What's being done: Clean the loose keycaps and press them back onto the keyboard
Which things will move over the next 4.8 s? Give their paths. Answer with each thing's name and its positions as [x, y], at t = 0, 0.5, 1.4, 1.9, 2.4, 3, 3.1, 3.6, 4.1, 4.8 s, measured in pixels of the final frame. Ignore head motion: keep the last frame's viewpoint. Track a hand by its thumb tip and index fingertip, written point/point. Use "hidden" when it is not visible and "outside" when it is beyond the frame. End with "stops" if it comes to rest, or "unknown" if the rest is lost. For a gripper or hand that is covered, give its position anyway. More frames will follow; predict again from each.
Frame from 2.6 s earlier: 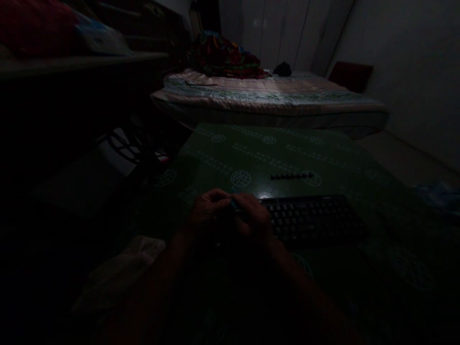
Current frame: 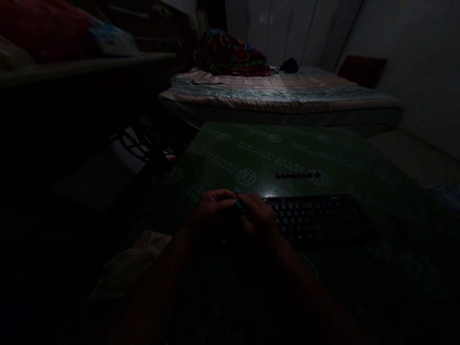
blue patterned cloth: [239, 201] [240, 205] [218, 224] [235, 198] [234, 194] [243, 207] [244, 208] [246, 202] stops
black keycap: hidden hidden [229, 191] hidden hidden hidden hidden [236, 201] [240, 202] [242, 201]
left hand: [238, 203]/[236, 199] [235, 198]/[234, 195] [230, 191]/[226, 190] [237, 199]/[234, 194] [235, 199]/[231, 194] [241, 206]/[233, 203] [241, 208]/[235, 204] [239, 205]/[235, 202] [239, 208]/[238, 201] [240, 205]/[240, 200]
right hand: [241, 212]/[232, 198] [242, 212]/[233, 199] [222, 236]/[213, 224] [235, 210]/[230, 194] [235, 206]/[231, 193] [240, 202]/[239, 201] [240, 202]/[240, 203] [242, 203]/[238, 199] [242, 202]/[241, 200] [246, 199]/[244, 198]

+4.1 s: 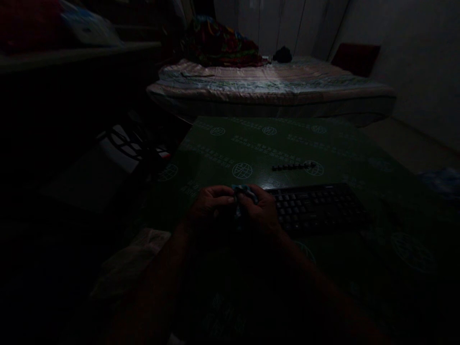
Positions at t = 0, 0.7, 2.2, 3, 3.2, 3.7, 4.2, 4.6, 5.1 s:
black keycap: [236, 196] [238, 194] hidden hidden hidden hidden hidden [240, 187] [234, 185]
left hand: [236, 201]/[234, 195] [236, 198]/[236, 193] [239, 199]/[239, 195] [238, 194]/[239, 191] [238, 193]/[239, 190] [244, 193]/[243, 188] [246, 191]/[244, 188] [242, 188]/[240, 186] unknown
right hand: [238, 195]/[237, 193] [242, 193]/[240, 192] [241, 195]/[238, 191] [243, 192]/[240, 188] [242, 195]/[237, 190] [244, 188]/[240, 186] [244, 187]/[243, 195] [243, 187]/[240, 195] [208, 226]/[212, 221]

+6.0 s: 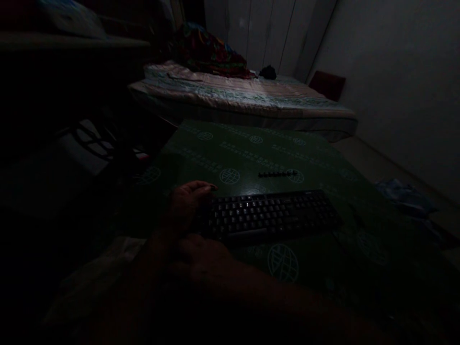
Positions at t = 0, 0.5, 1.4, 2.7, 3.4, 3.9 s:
black keycap: [213, 188] [223, 197] hidden [256, 194] stops
left hand: [214, 188]/[215, 188] [223, 199]/[222, 196] [225, 197]/[226, 197] [229, 203]/[230, 203] stops
right hand: [169, 284]/[173, 271] [227, 204]/[221, 199] [261, 187]/[259, 189] [257, 199]/[255, 201] [258, 200]/[257, 204] [258, 200]/[258, 204]

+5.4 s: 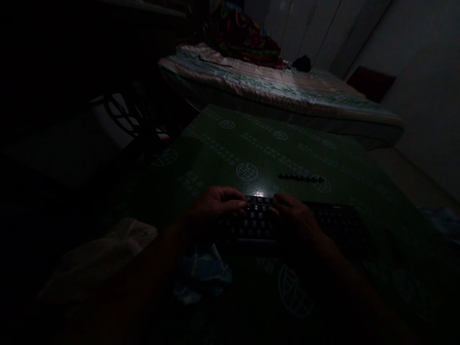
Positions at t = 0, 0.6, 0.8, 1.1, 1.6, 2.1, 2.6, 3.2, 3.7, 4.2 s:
black keycap: [281, 175] [281, 175] [281, 175] [281, 175] [281, 180] [282, 184] [246, 197] stops
right hand: [270, 210]/[271, 213] [273, 210]/[269, 208] [274, 209]/[270, 207] [290, 179]/[285, 179] [284, 176]/[282, 179] [282, 189]/[278, 191] [247, 206]/[239, 198] [245, 207]/[239, 201] [244, 208]/[241, 203] [246, 207]/[242, 204]

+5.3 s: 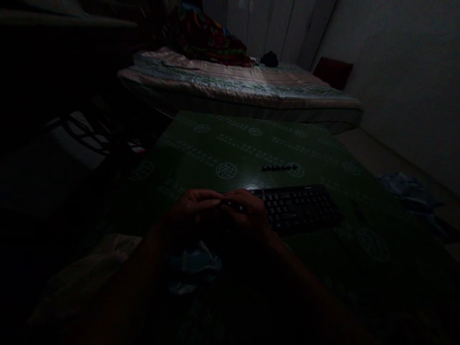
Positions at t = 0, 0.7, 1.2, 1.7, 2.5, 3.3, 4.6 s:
right hand: [223, 208]/[219, 205] [224, 209]/[218, 207] [225, 210]/[219, 208] [226, 213]/[219, 209] [224, 215]/[217, 211] [226, 215]/[218, 213] [262, 196]/[260, 197]

